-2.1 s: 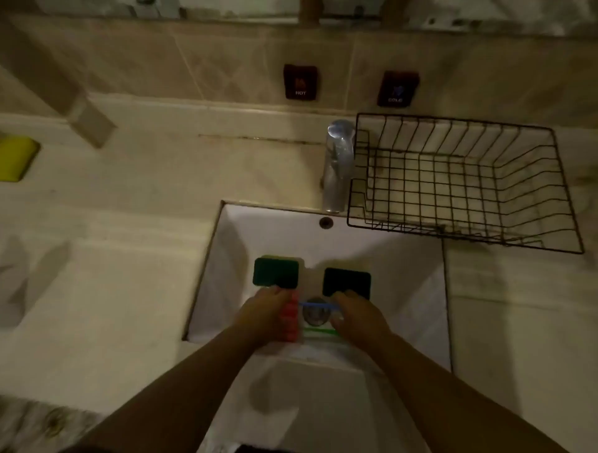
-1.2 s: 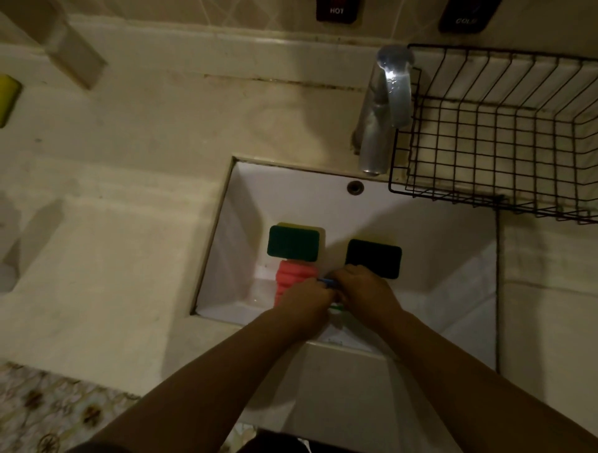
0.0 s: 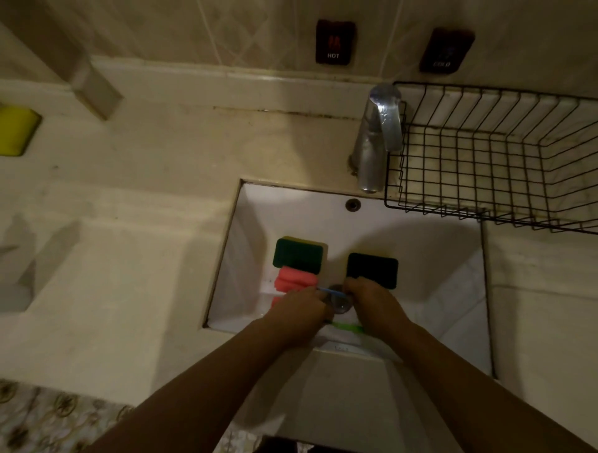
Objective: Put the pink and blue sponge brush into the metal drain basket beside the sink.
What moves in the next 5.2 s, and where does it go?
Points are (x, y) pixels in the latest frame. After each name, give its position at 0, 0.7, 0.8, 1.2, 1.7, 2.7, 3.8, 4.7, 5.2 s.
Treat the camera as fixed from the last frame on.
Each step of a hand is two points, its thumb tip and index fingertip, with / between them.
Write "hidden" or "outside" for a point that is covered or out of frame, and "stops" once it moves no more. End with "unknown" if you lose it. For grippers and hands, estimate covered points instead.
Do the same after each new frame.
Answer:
pink sponge brush with blue handle: (320, 289) (427, 249) (458, 230) (508, 169) (475, 160) (456, 175) (458, 176) (466, 177) (457, 181)
pink sponge brush with green handle: (332, 324) (417, 302) (441, 288) (528, 227) (495, 193) (471, 201) (470, 201) (461, 205) (461, 205)
left hand: (327, 317)/(329, 313) (394, 298)/(407, 283) (420, 288)/(430, 269) (495, 233)/(500, 225) (477, 191)/(487, 185) (463, 197)/(462, 196) (459, 202)/(464, 197) (459, 191)/(468, 168) unknown
right hand: (352, 304)/(343, 296) (464, 267)/(464, 271) (495, 249)/(495, 254) (542, 181)/(539, 189) (502, 166)/(502, 170) (480, 181)/(482, 185) (483, 179)/(478, 180) stops

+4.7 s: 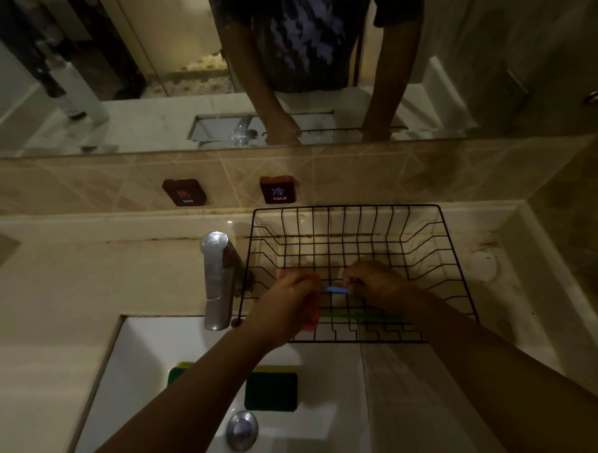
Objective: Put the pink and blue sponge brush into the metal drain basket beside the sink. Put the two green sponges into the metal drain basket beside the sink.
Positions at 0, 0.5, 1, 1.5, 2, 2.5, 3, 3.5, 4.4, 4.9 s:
green and yellow sponge: (178, 375) (178, 375) (178, 375) (178, 375) (178, 375) (178, 375) (178, 375) (194, 388) (194, 396) (261, 379)
green and yellow sponge: (272, 389) (272, 389) (272, 389) (272, 389) (272, 389) (272, 389) (272, 389) (271, 377) (279, 398) (344, 355)
right hand: (349, 284)/(346, 289) (349, 284)/(347, 288) (351, 286)/(349, 287) (322, 319)/(319, 317) outside/(239, 445) outside/(238, 444) (252, 424)/(262, 378) (268, 397)/(264, 363) (262, 430)/(267, 371) (333, 383)/(324, 325)

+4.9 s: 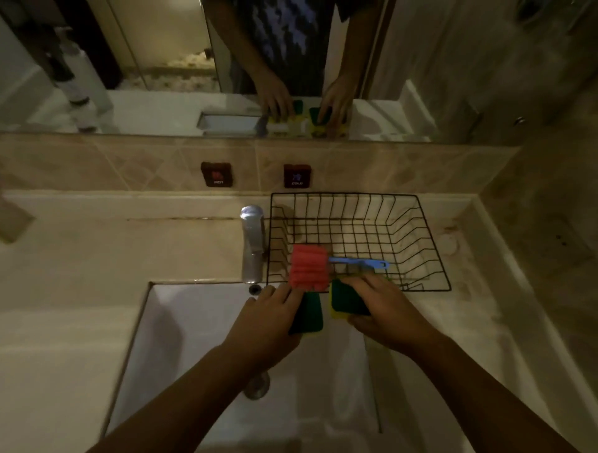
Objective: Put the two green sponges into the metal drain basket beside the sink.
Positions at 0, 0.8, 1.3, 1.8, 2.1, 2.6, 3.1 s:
green and yellow sponge: (297, 313) (318, 229) (320, 228) (317, 222) (315, 229) stops
green and yellow sponge: (355, 298) (357, 233) (351, 230) stops
left hand: (303, 328)/(306, 282) (312, 241)/(319, 206) (317, 239)/(321, 209) (314, 233)/(320, 202) (311, 236)/(317, 210) (321, 241)/(317, 212) (316, 241)/(317, 213)
right hand: (347, 319)/(340, 276) (349, 247)/(347, 218) (349, 242)/(344, 217) (348, 239)/(345, 213) (348, 236)/(342, 214) stops

